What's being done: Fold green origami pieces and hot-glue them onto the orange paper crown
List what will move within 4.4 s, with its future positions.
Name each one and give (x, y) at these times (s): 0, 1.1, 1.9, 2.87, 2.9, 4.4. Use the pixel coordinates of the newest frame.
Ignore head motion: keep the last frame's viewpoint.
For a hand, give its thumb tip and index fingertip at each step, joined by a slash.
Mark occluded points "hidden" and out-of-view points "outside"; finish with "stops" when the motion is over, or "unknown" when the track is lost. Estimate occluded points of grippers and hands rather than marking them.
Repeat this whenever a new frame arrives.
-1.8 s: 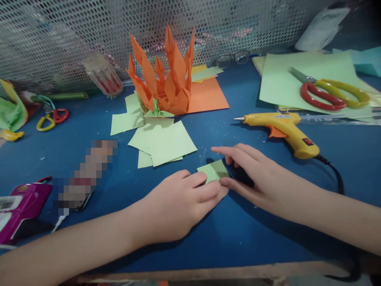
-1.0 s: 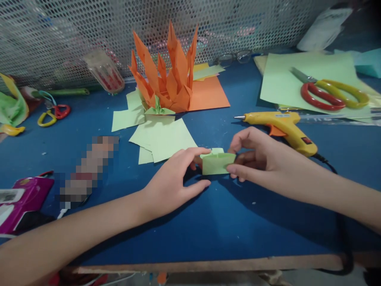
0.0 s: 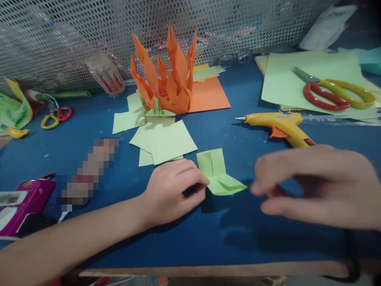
left hand: (202, 181)/(206, 186) (210, 187)/(211, 185) (206, 198)/(213, 197) (216, 191)/(216, 178) (214, 192)/(216, 180) (203, 197)/(216, 185)

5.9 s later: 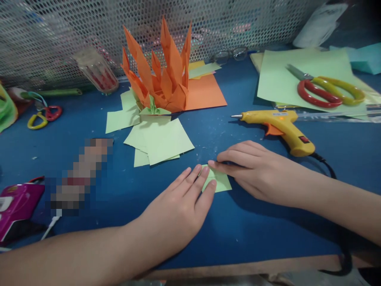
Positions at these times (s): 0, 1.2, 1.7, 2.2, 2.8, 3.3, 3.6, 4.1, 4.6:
small folded green origami paper: (216, 178) (217, 174) (217, 172) (210, 169) (208, 170) (212, 167) (213, 169) (212, 173) (212, 173)
left hand: (204, 197)/(212, 183) (200, 195)/(204, 184) (203, 196)/(207, 179) (204, 197)/(207, 174) (206, 197)/(209, 183) (207, 195)/(211, 184) (208, 198)/(216, 181) (208, 202)/(218, 182) (207, 203)/(217, 185)
right hand: (231, 168)/(211, 165) (237, 164)/(231, 170) (227, 178)/(234, 173) (234, 185)/(223, 194) (233, 195)/(217, 197) (236, 168)/(229, 171) (234, 171)/(230, 175) (236, 179)/(230, 182) (236, 180)/(229, 180)

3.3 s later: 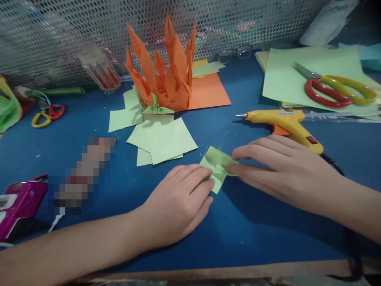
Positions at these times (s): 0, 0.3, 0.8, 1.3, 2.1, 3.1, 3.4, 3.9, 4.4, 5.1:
small folded green origami paper: (217, 168) (218, 169) (216, 173) (217, 173) (220, 174) (217, 176) (217, 173) (215, 172) stops
left hand: (212, 196)/(216, 184) (213, 198)/(221, 182) (212, 203)/(222, 183) (212, 204)/(222, 186) (211, 205)/(228, 188) (201, 176)/(214, 160) (203, 180)/(212, 167) (202, 167)/(206, 162) (203, 169)/(205, 157) (204, 163)/(205, 163)
right hand: (242, 169)/(234, 172) (240, 172)/(235, 176) (242, 180)/(236, 183) (242, 181)/(234, 181) (236, 174)/(227, 173) (234, 185)/(219, 177) (238, 184)/(220, 179) (241, 187)/(220, 179) (238, 183)/(218, 179) (234, 183)/(216, 180)

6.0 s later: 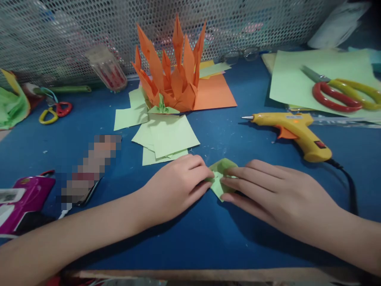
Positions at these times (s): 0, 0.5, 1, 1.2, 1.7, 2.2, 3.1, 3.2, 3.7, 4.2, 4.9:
left hand: (211, 181)/(212, 181) (200, 188)/(204, 193) (198, 189)/(205, 185) (200, 193)/(207, 182) (203, 203)/(210, 189) (209, 209)/(213, 195) (205, 201)/(208, 195) (206, 198)/(206, 198) (226, 226)/(225, 217) (209, 193)/(222, 187) (216, 195)/(218, 189)
right hand: (226, 192)/(227, 184) (232, 190)/(217, 181) (234, 190)/(222, 186) (230, 190)/(221, 184) (230, 191)/(217, 183) (232, 183)/(223, 182) (239, 178)/(223, 171) (237, 179)/(223, 171) (232, 198)/(216, 179) (237, 199)/(228, 196) (236, 194)/(247, 192)

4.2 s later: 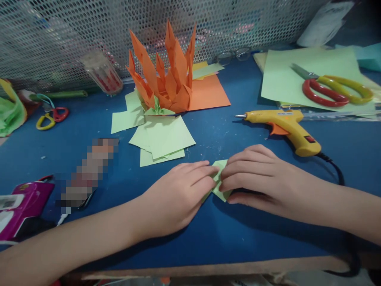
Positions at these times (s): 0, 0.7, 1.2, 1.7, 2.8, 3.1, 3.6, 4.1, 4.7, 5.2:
small folded green origami paper: (218, 180) (221, 179) (221, 172) (219, 173) (221, 176) (220, 176) (225, 175) (223, 177) stops
left hand: (204, 190)/(217, 184) (210, 192)/(212, 186) (210, 200)/(218, 187) (212, 198)/(220, 182) (213, 203)/(227, 189) (214, 199)/(224, 187) (215, 198)/(216, 189) (215, 199)/(220, 189) (223, 193)/(218, 169) (211, 178)/(214, 177)
right hand: (229, 195)/(222, 192) (229, 190)/(239, 188) (232, 174)/(242, 177) unknown

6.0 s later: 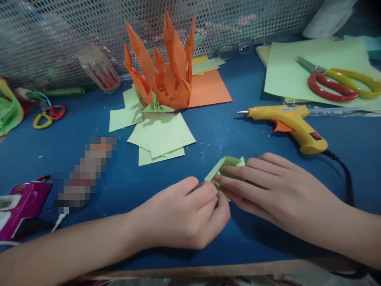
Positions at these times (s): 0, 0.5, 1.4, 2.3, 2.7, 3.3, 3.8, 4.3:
left hand: (219, 209)/(221, 195) (221, 222)/(222, 206) (218, 216)/(219, 198) (220, 216)/(220, 197) (216, 224)/(220, 207) (216, 199)/(216, 176) (203, 180)/(205, 173) (198, 180)/(200, 178)
right hand: (232, 187)/(222, 182) (231, 189)/(219, 186) (231, 182)/(227, 178) (247, 169)/(220, 169) (249, 168)/(219, 173) (245, 166)/(221, 172) (245, 168)/(228, 168) (245, 170)/(228, 170)

